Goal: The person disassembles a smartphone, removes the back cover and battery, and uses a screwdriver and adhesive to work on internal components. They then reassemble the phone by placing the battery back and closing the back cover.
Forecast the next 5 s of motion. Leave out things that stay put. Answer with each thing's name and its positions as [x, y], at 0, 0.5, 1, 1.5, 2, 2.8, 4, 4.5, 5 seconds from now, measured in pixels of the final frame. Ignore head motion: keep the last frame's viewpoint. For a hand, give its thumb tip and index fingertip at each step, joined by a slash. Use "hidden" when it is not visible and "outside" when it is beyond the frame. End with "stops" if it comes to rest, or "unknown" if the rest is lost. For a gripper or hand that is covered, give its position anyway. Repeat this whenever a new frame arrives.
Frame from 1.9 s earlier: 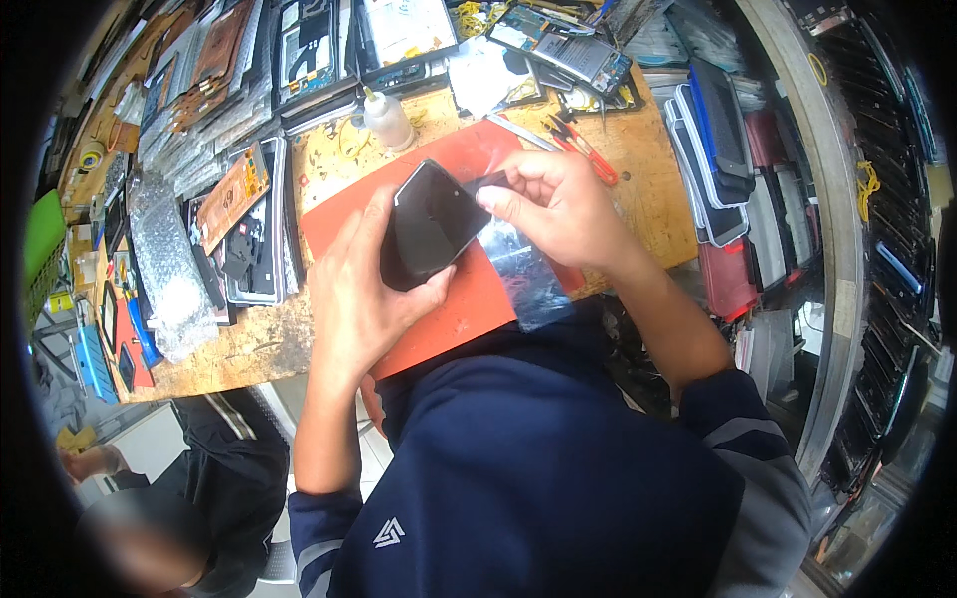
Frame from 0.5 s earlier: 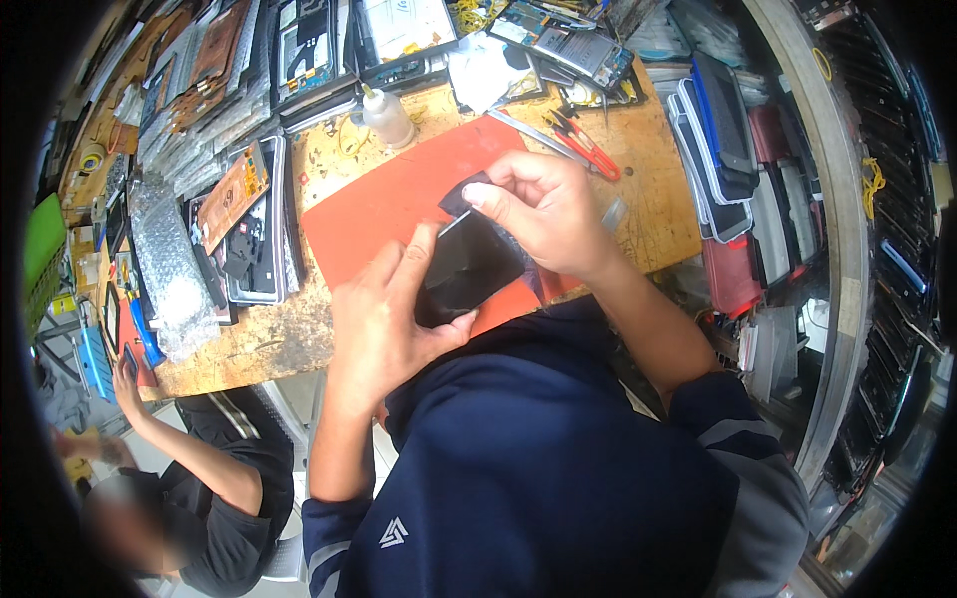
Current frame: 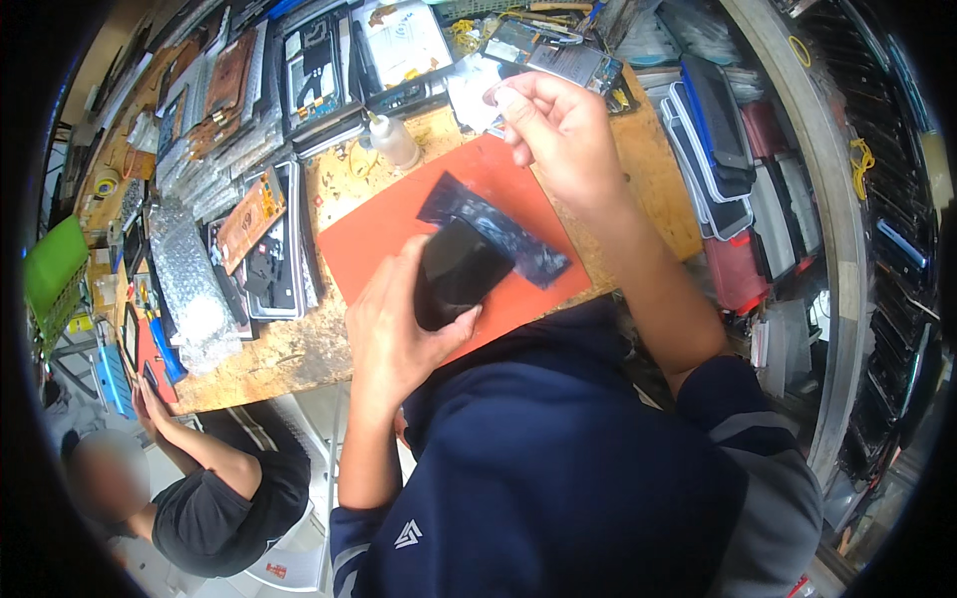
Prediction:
black smartphone: [461, 272] [393, 257] [379, 275] [378, 277] [380, 276] [384, 274] [389, 270] stops
dark plastic film strip: [493, 229] [373, 208] [362, 242] [313, 282] [312, 287] [320, 290] [324, 284] [347, 301] [351, 315]
left hand: [469, 309]/[418, 237] [362, 250]/[331, 217] [305, 259]/[317, 273] [317, 275]/[323, 285] [325, 277]/[331, 282] [335, 282]/[337, 287] [339, 284]/[338, 292] [360, 295]/[361, 296] [366, 304]/[366, 310]
right hand: [492, 112]/[483, 121] [434, 210]/[439, 196] [427, 243]/[440, 239] [423, 243]/[432, 238] [413, 235]/[433, 220] [416, 240]/[439, 223] [430, 258]/[457, 251] [441, 252]/[456, 241] [437, 268]/[471, 258]

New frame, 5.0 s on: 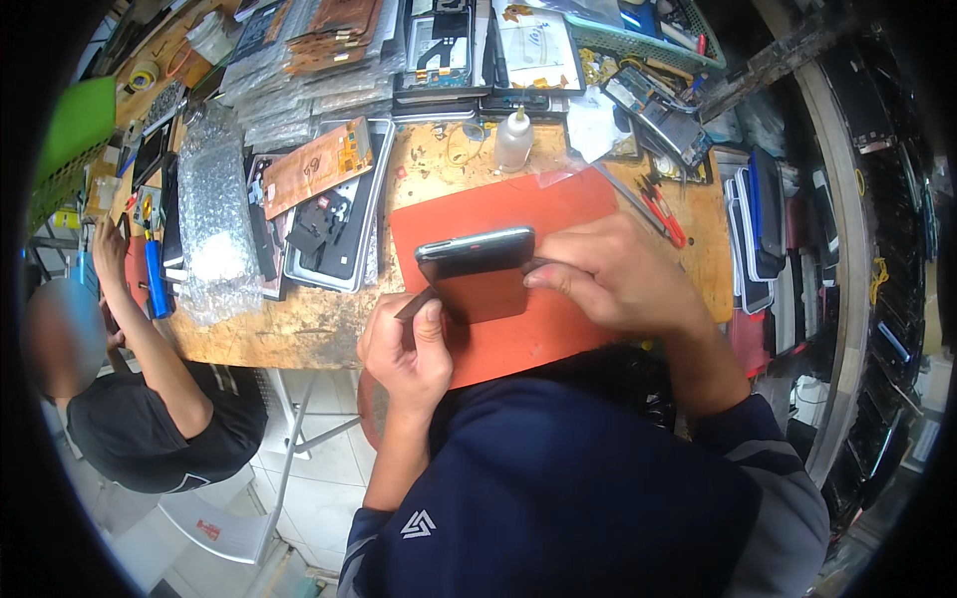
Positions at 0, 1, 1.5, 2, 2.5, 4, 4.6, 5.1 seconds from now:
black smartphone: [480, 272] [457, 347] [458, 357] [462, 365] [458, 348] [469, 358] [458, 339] [436, 290]
dark plastic film strip: [417, 303] [529, 359] [530, 375] [532, 386] [533, 365] [540, 379] [531, 352] [493, 271]
needle-tip squeeze bottle: [513, 142] [513, 142] [513, 142] [531, 132] [697, 386] [569, 444] [705, 307] [511, 131]
left hand: [433, 296]/[428, 302] [392, 379]/[387, 367] [405, 389]/[388, 385] [408, 403]/[394, 402] [402, 375]/[390, 366] [414, 394]/[402, 390] [409, 355]/[390, 346] [406, 313]/[397, 298]
right hand: [534, 280]/[562, 278] [520, 369]/[544, 351] [537, 315]/[553, 236] [515, 159]/[520, 106] [669, 414]/[692, 346] [577, 451]/[556, 456] [676, 333]/[690, 266] [497, 145]/[519, 90]

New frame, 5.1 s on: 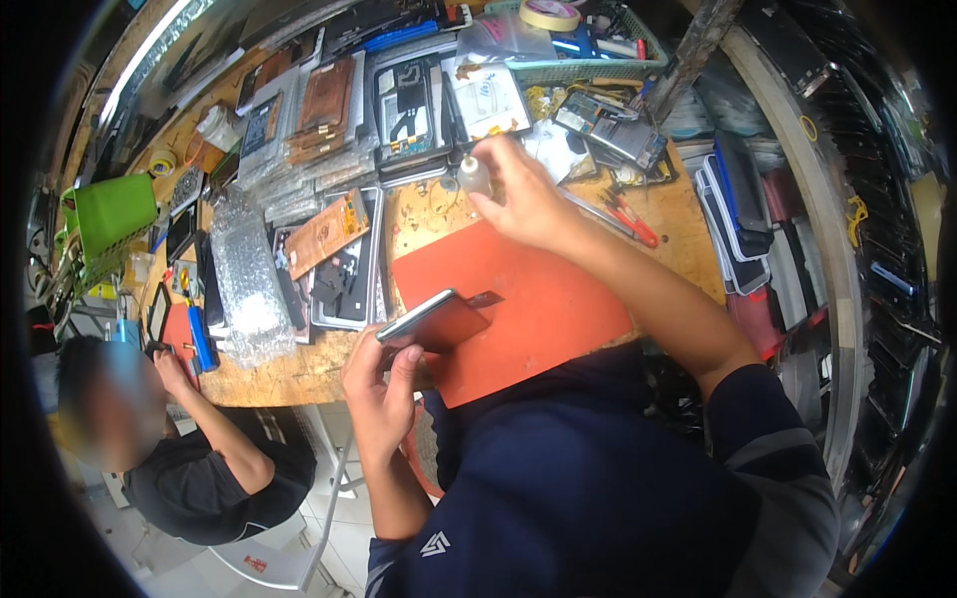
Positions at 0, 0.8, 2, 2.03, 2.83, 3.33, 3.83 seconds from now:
black smartphone: [435, 321] [495, 270] [499, 276] [497, 276] [495, 266] [526, 255] [531, 256]
dark plastic film strip: [481, 299] [544, 256] [550, 283] [549, 282] [549, 276] [572, 271] [567, 266]
left hand: [413, 343]/[404, 331] [456, 286]/[447, 285] [457, 305]/[446, 309] [457, 307]/[446, 310] [462, 306]/[448, 302] [486, 288]/[475, 297] [489, 298]/[479, 306]
right hand: [471, 191]/[478, 141] [538, 270]/[551, 260] [545, 290]/[553, 288] [546, 291]/[553, 290] [545, 288]/[548, 282] [559, 284]/[575, 279] [557, 278]/[584, 273]

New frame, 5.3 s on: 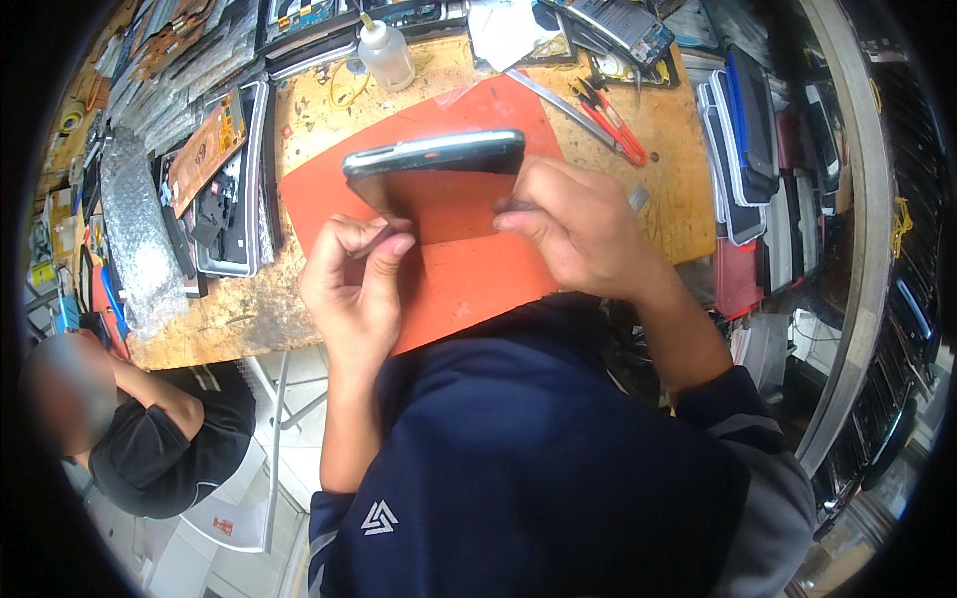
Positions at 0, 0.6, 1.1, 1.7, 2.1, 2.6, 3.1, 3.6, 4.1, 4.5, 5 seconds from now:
black smartphone: [441, 179] [456, 181] [429, 183] [434, 215] [420, 210] [444, 193] [434, 186] [459, 207] [458, 207] [385, 266] [298, 283]
dark plastic film strip: [516, 206] [519, 209] [503, 211] [515, 220] [506, 216] [509, 221] [507, 224] [566, 59] outside outside outside
left hand: [404, 230]/[382, 244] [404, 231]/[385, 245] [398, 235]/[378, 257] [392, 248]/[372, 260] [380, 248]/[372, 253] [394, 244]/[387, 249] [394, 248]/[382, 262] [399, 263]/[414, 209] [471, 247]/[423, 199] [443, 266]/[315, 260] [211, 294]/[250, 191]
right hand: [500, 226]/[526, 209] [506, 226]/[528, 216] [497, 226]/[504, 219] [499, 237]/[514, 228] [490, 225]/[513, 226] [506, 234]/[516, 220] [502, 242]/[520, 228] [496, 241]/[507, 230] outside outside [394, 356]/[387, 296]

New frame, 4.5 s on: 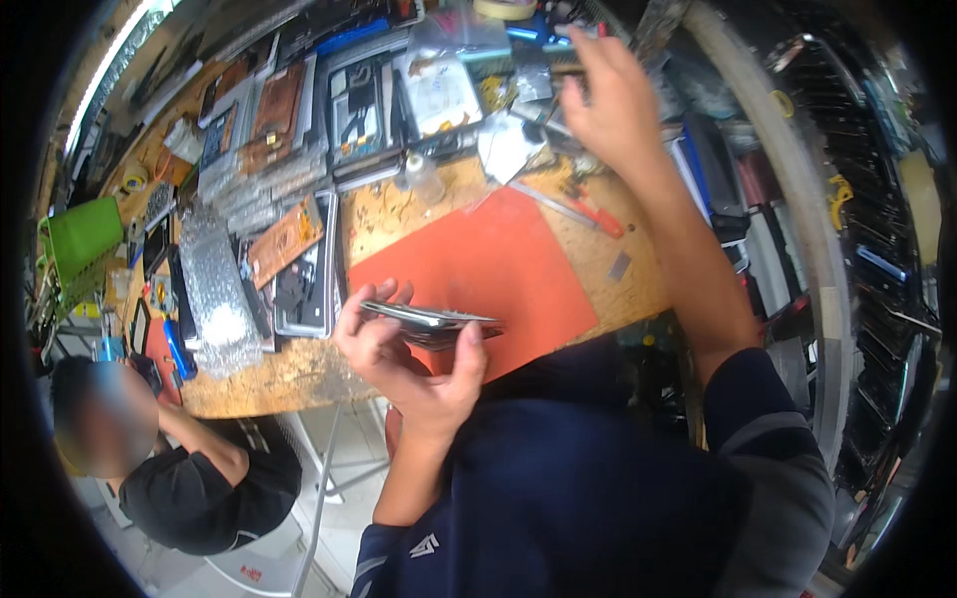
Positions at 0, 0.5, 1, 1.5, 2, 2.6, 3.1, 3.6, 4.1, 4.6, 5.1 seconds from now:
black smartphone: [434, 323] [366, 342] [381, 328] [405, 309] [405, 315] [405, 316] [405, 316] [405, 317] [416, 304] [412, 311] [407, 315]
metal tweezers: hidden hidden hidden hidden hidden hidden hidden hidden [594, 297] [541, 357] [542, 372]
left hand: [475, 324]/[386, 316] [289, 347]/[325, 274] [309, 318]/[358, 257] [340, 305]/[377, 251] [342, 305]/[381, 257] [344, 307]/[384, 259] [343, 308]/[385, 259] [341, 311]/[381, 260] [344, 282]/[405, 244] [335, 288]/[404, 243] [327, 296]/[400, 242]
right hand: [568, 77]/[567, 38] [440, 396]/[435, 347] [459, 366]/[448, 352] [570, 219]/[571, 205] [560, 83]/[555, 78] [616, 131]/[623, 117] [556, 179]/[584, 138] [590, 110]/[589, 106] [543, 306]/[549, 301] [503, 355]/[501, 348] [500, 366]/[501, 363]

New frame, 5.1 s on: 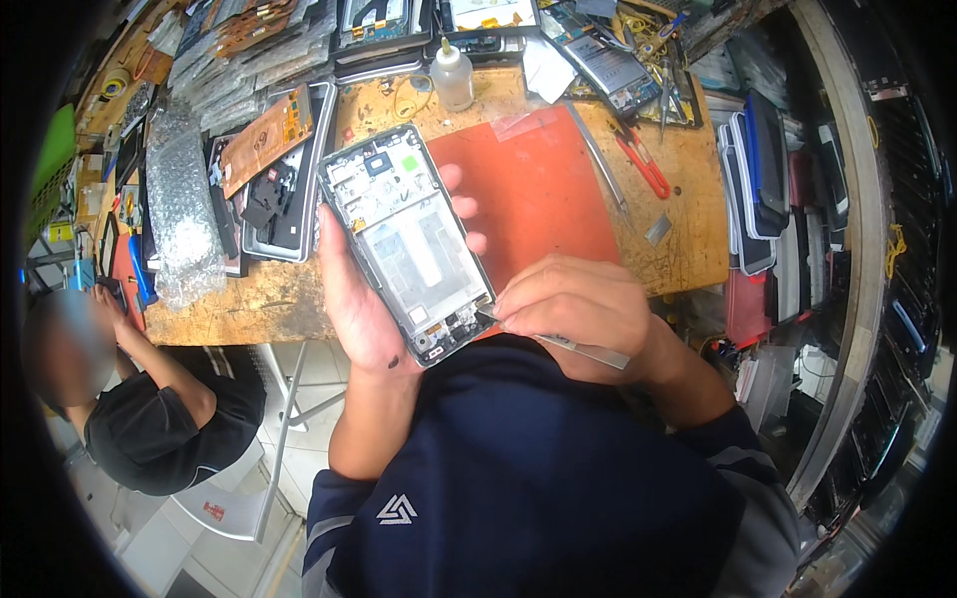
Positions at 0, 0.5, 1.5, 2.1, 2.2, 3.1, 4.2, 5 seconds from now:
black smartphone: [407, 245] [389, 247] [387, 246] [317, 295] [306, 295] [462, 236] [444, 256] [444, 256]
opened phone with exposed battery: [601, 61] [601, 61] [601, 61] [601, 61] [601, 61] [601, 61] [601, 61] [664, 55]
metal tweezers: [565, 342] [564, 304] [543, 165] stops
thin blue and wooden brush: [664, 42] [664, 42] [664, 42] [649, 58] [661, 56] hidden [686, 66] hidden
left hand: [308, 213]/[411, 152] [296, 228]/[371, 162] [309, 230]/[364, 175] [244, 304]/[288, 234] [240, 310]/[288, 237] [442, 285]/[445, 228] [472, 252]/[466, 222] [541, 91]/[543, 68]
right hand: [513, 324]/[520, 325] [541, 292]/[549, 276] [671, 94]/[671, 87] [687, 123]/[681, 101] [691, 120]/[685, 100] [507, 301]/[508, 235] [548, 231]/[530, 212] [653, 99]/[690, 74]

